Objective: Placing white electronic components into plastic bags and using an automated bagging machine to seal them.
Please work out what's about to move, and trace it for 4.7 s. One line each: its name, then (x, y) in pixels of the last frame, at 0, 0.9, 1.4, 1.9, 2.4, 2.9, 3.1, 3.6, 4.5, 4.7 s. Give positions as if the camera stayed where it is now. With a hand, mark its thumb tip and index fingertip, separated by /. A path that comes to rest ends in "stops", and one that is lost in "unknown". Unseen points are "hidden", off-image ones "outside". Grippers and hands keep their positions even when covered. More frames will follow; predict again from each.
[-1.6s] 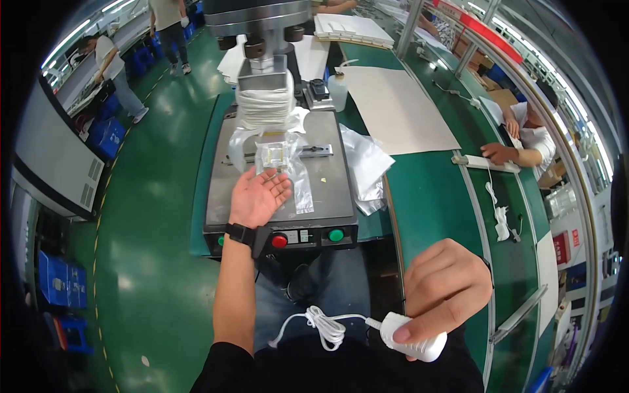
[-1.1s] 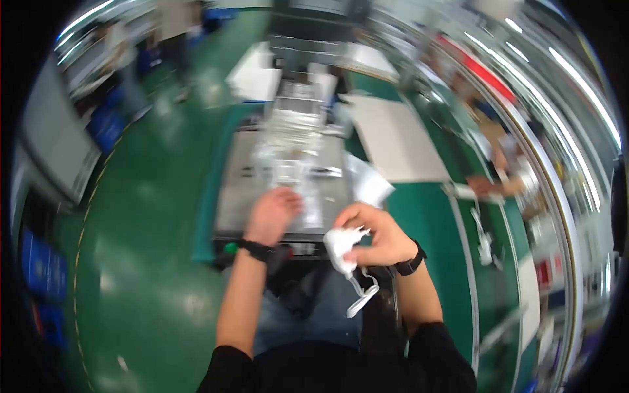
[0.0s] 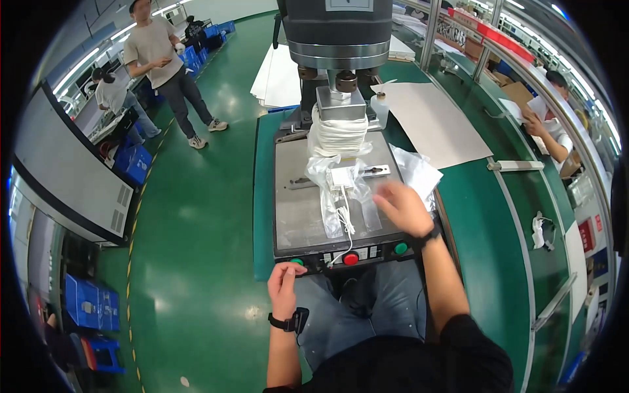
white power adapter with cord: (341, 178) (341, 178) (341, 178) (350, 171) (262, 271) (281, 300) (273, 279) (284, 287) (295, 203) (300, 198)
white power adapter with cord: (539, 237) (554, 237) (559, 235) (490, 223) (347, 175) (344, 175) (340, 180) stops
white power adapter with cord: hidden hidden (547, 260) (547, 260) (547, 260) (547, 260) (547, 260) (547, 260) (558, 263) (571, 232)
left hand: (290, 268)/(297, 269) (293, 279)/(299, 282) (306, 204)/(315, 204) (353, 182)/(363, 186) (297, 268)/(311, 268) (306, 291)/(317, 291) (297, 273)/(310, 275) (296, 266)/(298, 246) (307, 193)/(321, 195) (315, 186)/(330, 189)
right hand: (378, 199)/(384, 196) (552, 229)/(551, 236) (553, 236)/(556, 235) (496, 225)/(489, 198) (343, 168)/(344, 154) (350, 174)/(354, 162) (381, 204)/(386, 207) (449, 243)/(456, 187) (562, 256)/(556, 254) (572, 237)/(570, 227)

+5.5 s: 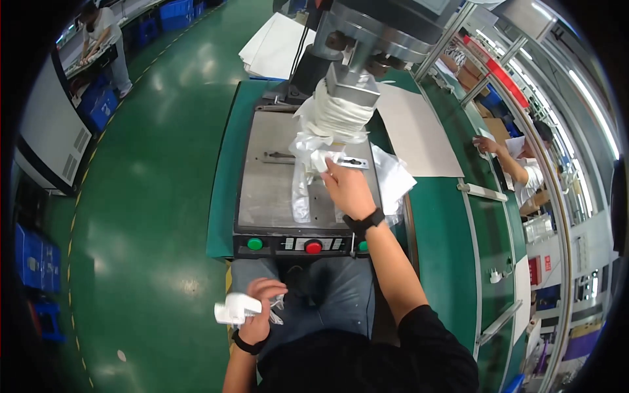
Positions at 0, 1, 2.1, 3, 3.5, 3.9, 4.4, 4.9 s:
white power adapter with cord: (228, 313) (207, 255) (260, 167) (211, 309) (211, 285) (199, 267) (205, 268) (244, 272)
white power adapter with cord: (243, 304) (211, 244) hidden (213, 287) (212, 259) (200, 243) (212, 243) (255, 238)
white power adapter with cord: (322, 160) (343, 163) (343, 163) hidden hidden hidden hidden hidden
white power adapter with cord: (495, 277) (495, 277) (550, 278) (324, 153) (316, 160) (351, 164) stops
left hand: (269, 301)/(286, 295) (239, 243)/(255, 241) (293, 169)/(306, 169) (225, 284)/(250, 286) (233, 253)/(258, 256) (228, 235)/(249, 239) (230, 238)/(249, 244) (287, 237)/(301, 243)
right hand: (324, 174)/(326, 169) (358, 249)/(359, 257) (541, 276)/(543, 274) (316, 169)/(323, 153) (328, 188)/(333, 163) (352, 241)/(358, 252) (360, 248)/(368, 258) unknown

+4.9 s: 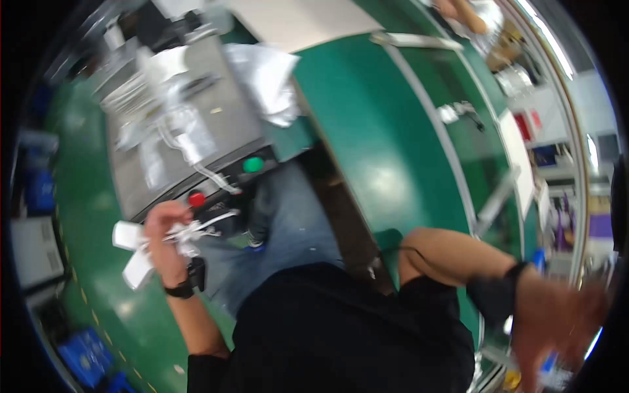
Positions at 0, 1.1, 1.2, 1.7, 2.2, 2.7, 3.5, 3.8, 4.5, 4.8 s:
white power adapter with cord: (138, 269) (141, 168) (146, 183) (159, 306) (147, 292) (148, 273) (140, 268) (129, 210) (130, 194) (126, 199)
white power adapter with cord: (129, 236) (151, 147) (158, 157) (151, 280) (137, 261) (138, 241) hidden hidden hidden hidden
white power adapter with cord: (157, 113) (145, 136) (145, 162) (129, 300) (116, 281) (120, 264) (116, 250) (124, 175) (128, 160) (125, 166)
white power adapter with cord: (448, 114) (319, 149) (245, 132) (183, 97) (178, 96) (172, 106) stops
left hand: (159, 214)/(184, 208) (171, 137)/(192, 133) (171, 160)/(195, 154) (160, 281)/(169, 269) (148, 253)/(163, 242) (149, 231)/(165, 221) (143, 215)/(169, 202) (140, 155)/(160, 140) (148, 147)/(162, 135) (145, 150)/(157, 139)

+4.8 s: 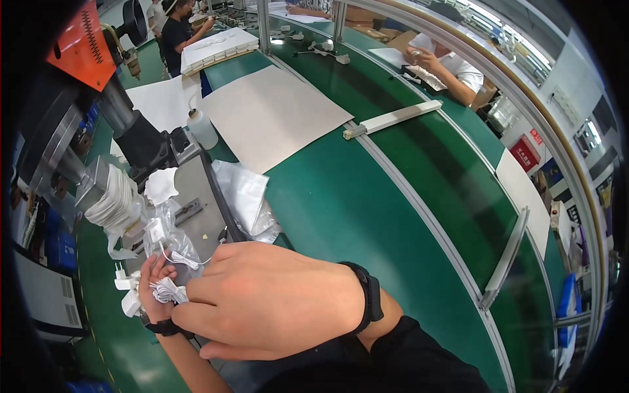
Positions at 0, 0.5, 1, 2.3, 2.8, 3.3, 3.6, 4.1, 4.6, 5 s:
white power adapter with cord: (132, 304) (132, 304) (133, 304) (134, 304) (132, 310) (127, 291) (128, 292) (153, 283) (149, 358) outside
white power adapter with cord: (125, 282) (125, 283) (125, 283) (128, 283) (125, 289) (124, 269) (126, 272) (143, 269) (140, 339) (176, 383)
white power adapter with cord: (157, 230) (157, 230) (157, 230) (157, 230) (157, 230) (157, 230) (157, 230) (159, 236) (139, 320) (169, 376)
white power adapter with cord: hidden (440, 237) (440, 237) (440, 237) (440, 237) (440, 237) (440, 237) (444, 269) (148, 278) (157, 236)
left hand: (143, 265)/(153, 256) (144, 267)/(155, 257) (144, 267)/(155, 258) (147, 268)/(159, 262) (144, 272)/(155, 263) (144, 259)/(159, 245) (150, 258)/(163, 245) (165, 246)/(175, 245) (161, 337)/(174, 336) (185, 375)/(196, 371)
right hand: (215, 347)/(201, 317) (213, 339)/(207, 311) (210, 324)/(203, 297) (219, 314)/(196, 282) (214, 306)/(196, 274) (305, 298)/(293, 258) (489, 229)/(487, 210) (466, 223)/(464, 210) (203, 246)/(208, 254) (177, 239)/(180, 222)

